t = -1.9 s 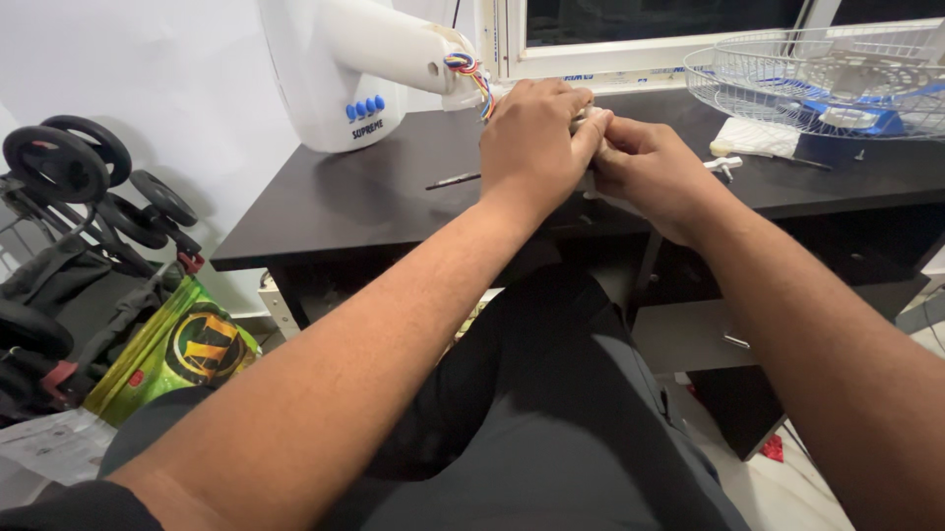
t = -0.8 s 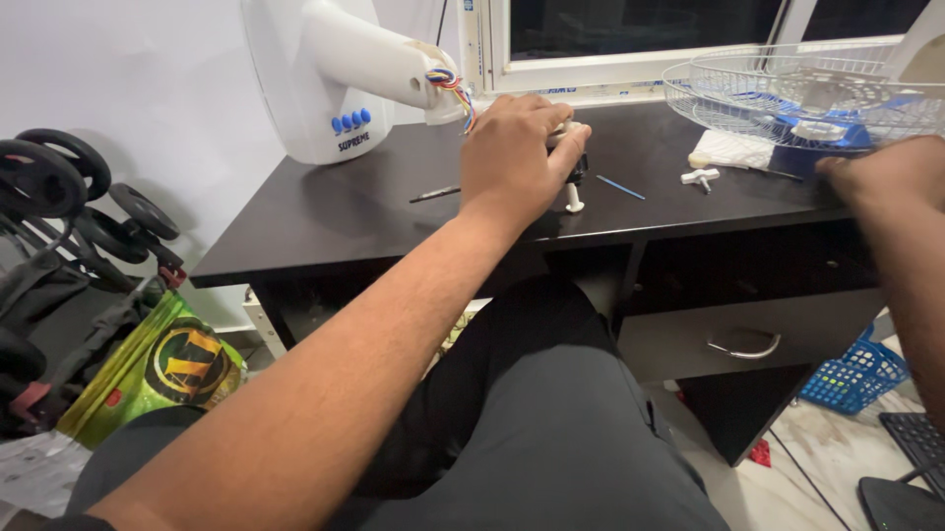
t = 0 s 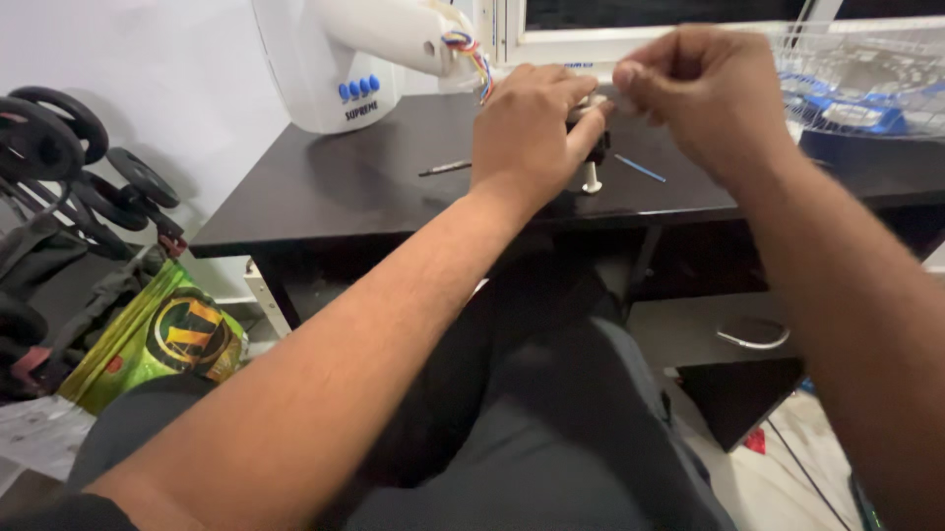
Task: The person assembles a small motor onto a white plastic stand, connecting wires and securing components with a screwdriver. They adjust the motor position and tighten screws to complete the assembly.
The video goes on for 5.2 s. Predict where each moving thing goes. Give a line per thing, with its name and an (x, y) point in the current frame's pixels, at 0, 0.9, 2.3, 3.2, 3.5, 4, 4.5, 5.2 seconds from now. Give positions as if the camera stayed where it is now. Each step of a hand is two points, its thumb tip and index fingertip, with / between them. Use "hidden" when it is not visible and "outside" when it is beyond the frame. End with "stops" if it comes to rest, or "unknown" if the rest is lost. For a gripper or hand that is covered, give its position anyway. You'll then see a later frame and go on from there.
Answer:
white plastic fan stand: (351, 44) (351, 44) (351, 44) (351, 44) (351, 44) (390, 48) (472, 32) (460, 37)
grey metal fan motor: (569, 136) (542, 113) (528, 115) (518, 120) (505, 122) (505, 124) (505, 112) (477, 146)
small metal screw: hidden (590, 71) (568, 86) hidden hidden hidden hidden (547, 145)
left hand: (606, 109)/(592, 89) (593, 104)/(555, 2) (582, 107)/(541, 22) (544, 125)/(523, 55) (440, 75)/(438, 89) (449, 24)/(496, 49) (492, 18)/(494, 36) (503, 3)/(522, 28)
right hand: (620, 66)/(627, 74) (608, 57)/(601, 84) (582, 78)/(584, 81) (568, 90)/(577, 90) (566, 75)/(578, 69) (558, 85)/(570, 91) (559, 90)/(567, 89) (558, 162)/(566, 156)

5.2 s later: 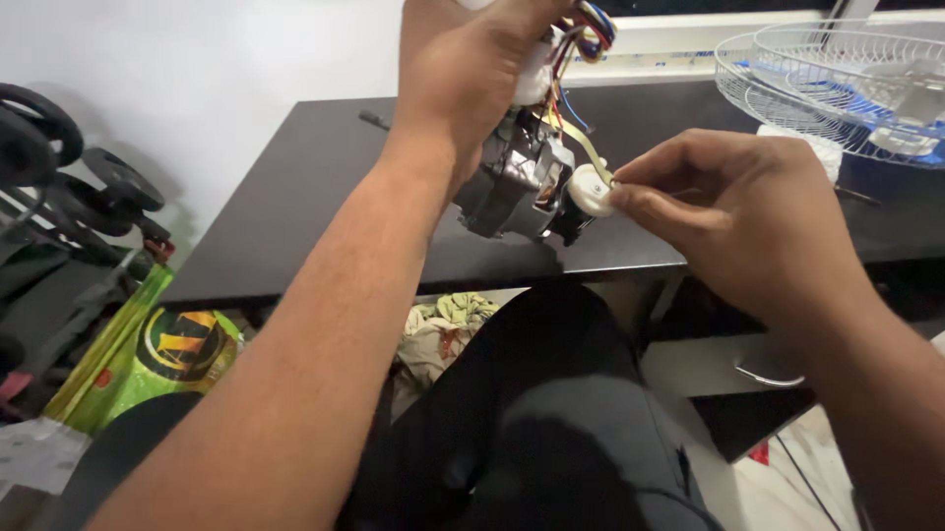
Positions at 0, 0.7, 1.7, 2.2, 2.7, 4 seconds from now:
white plastic fan stand: (529, 66) (534, 32) (490, 89) (456, 77) (471, 84) (466, 55)
grey metal fan motor: (520, 180) (534, 240) (544, 249) (548, 231) (542, 226) (537, 230)
small metal screw: (611, 183) (611, 249) (622, 226) (630, 202) hidden (624, 223)
left hand: outside/(576, 13) (610, 72)/(583, 76) (587, 77)/(557, 85) (565, 66)/(542, 77) (575, 68)/(550, 71) (560, 70)/(541, 72)
right hand: (617, 197)/(625, 186) (609, 255)/(622, 250) (617, 236)/(633, 210) (626, 207)/(644, 210) (618, 206)/(644, 217) (754, 250)/(746, 229)

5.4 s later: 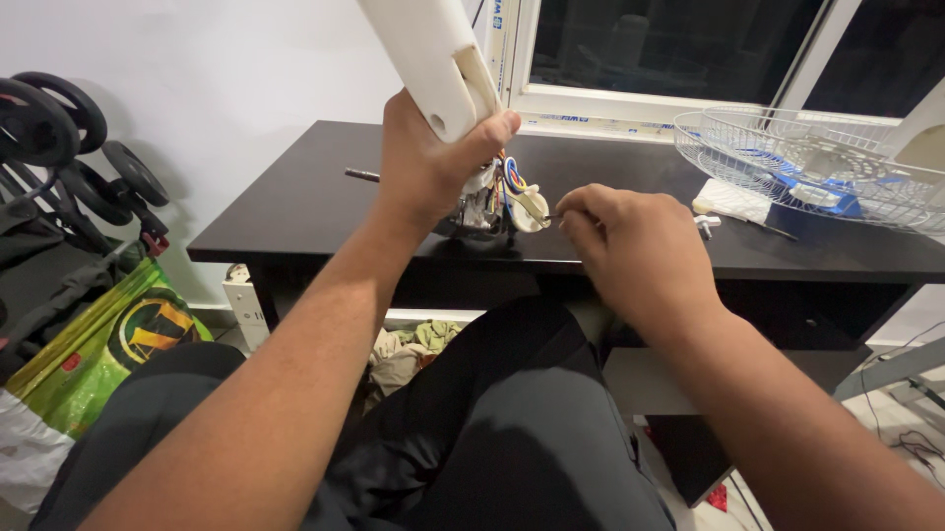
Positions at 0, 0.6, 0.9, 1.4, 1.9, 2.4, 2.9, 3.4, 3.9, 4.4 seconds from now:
white plastic fan stand: (431, 62) (434, 62) (435, 64) (435, 64) (438, 68) (440, 75) (444, 79) (442, 80) (453, 88) (455, 92)
thin blue screwdriver: (564, 217) (584, 216) (579, 218) (576, 219) (565, 214) (569, 216) (573, 215) (563, 222) (582, 215) (577, 219)
right hand: (566, 217)/(565, 211) (579, 212)/(577, 212) (584, 217)/(587, 205) (565, 223)/(589, 213) (574, 209)/(578, 210) (579, 211)/(582, 203) (577, 212)/(589, 193) (569, 223)/(583, 213) (571, 216)/(579, 223) (578, 221)/(598, 209)

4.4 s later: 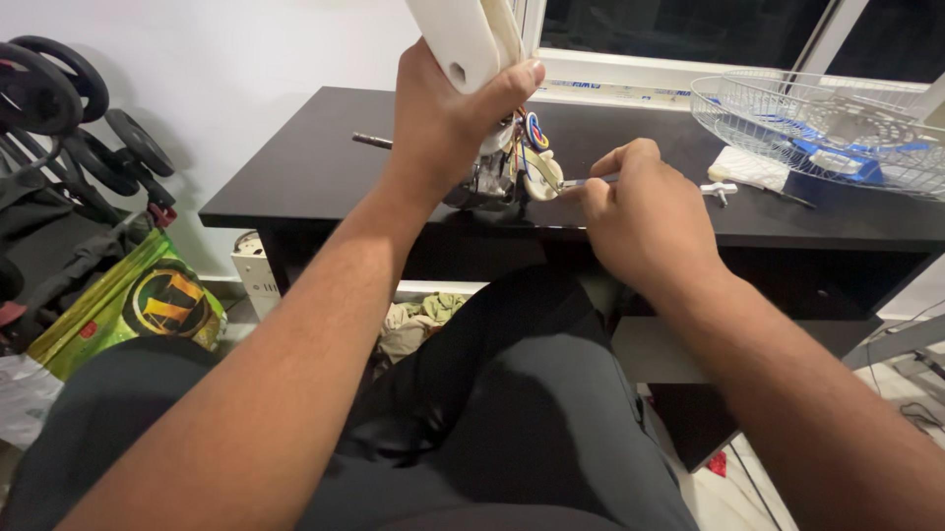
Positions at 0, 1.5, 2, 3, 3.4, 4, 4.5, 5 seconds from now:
white plastic fan stand: (464, 40) (455, 17) (448, 16) (448, 9) (443, 10) (449, 12) stops
thin blue screwdriver: (591, 181) (575, 180) (577, 173) (578, 172) (582, 167) (571, 168) (586, 162) (577, 163)
left hand: (535, 71)/(517, 79) (531, 65)/(514, 65) (525, 55)/(511, 63) (525, 61)/(512, 58) (520, 53)/(509, 48) (521, 53)/(511, 52) stops
right hand: (592, 182)/(613, 170) (591, 164)/(568, 174) (587, 173)/(594, 169) (585, 177)/(588, 164) (585, 174)/(588, 161) (577, 164)/(588, 161) (587, 169)/(586, 162) (593, 153)/(585, 162)

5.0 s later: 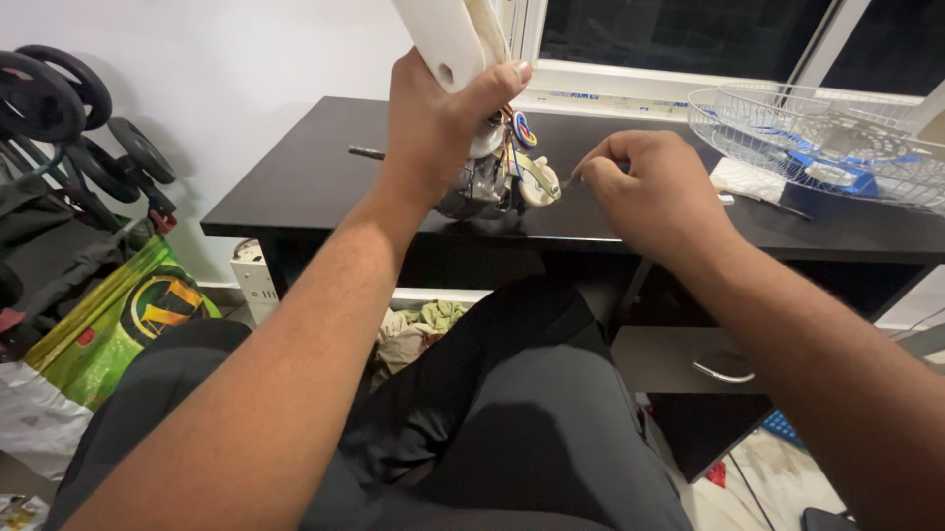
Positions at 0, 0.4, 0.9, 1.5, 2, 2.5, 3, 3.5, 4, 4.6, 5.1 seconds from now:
white plastic fan stand: (450, 40) (449, 44) (458, 50) (462, 54) (460, 47) (437, 36) (449, 45) (463, 55) (465, 56) (459, 43) (464, 50)
right hand: (592, 169)/(584, 177) (594, 171)/(582, 182) (586, 195)/(577, 181) (580, 200)/(584, 185) (575, 191)/(581, 194) (583, 187)/(584, 174) (583, 182)/(591, 167) (583, 182)/(587, 192) (578, 203)/(578, 185) (579, 197)/(584, 194) (577, 193)/(577, 188)

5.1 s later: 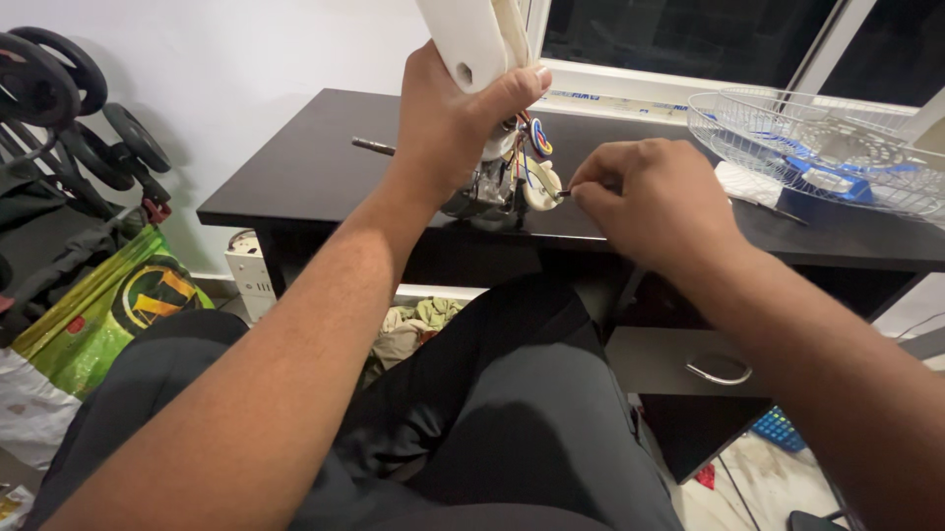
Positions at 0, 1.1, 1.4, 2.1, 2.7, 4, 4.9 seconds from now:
right hand: (582, 190)/(583, 184) (582, 190)/(579, 211) (587, 181)/(582, 195) (583, 197)/(577, 188) (582, 206)/(583, 189) (584, 206)/(584, 191) (575, 200)/(573, 190)

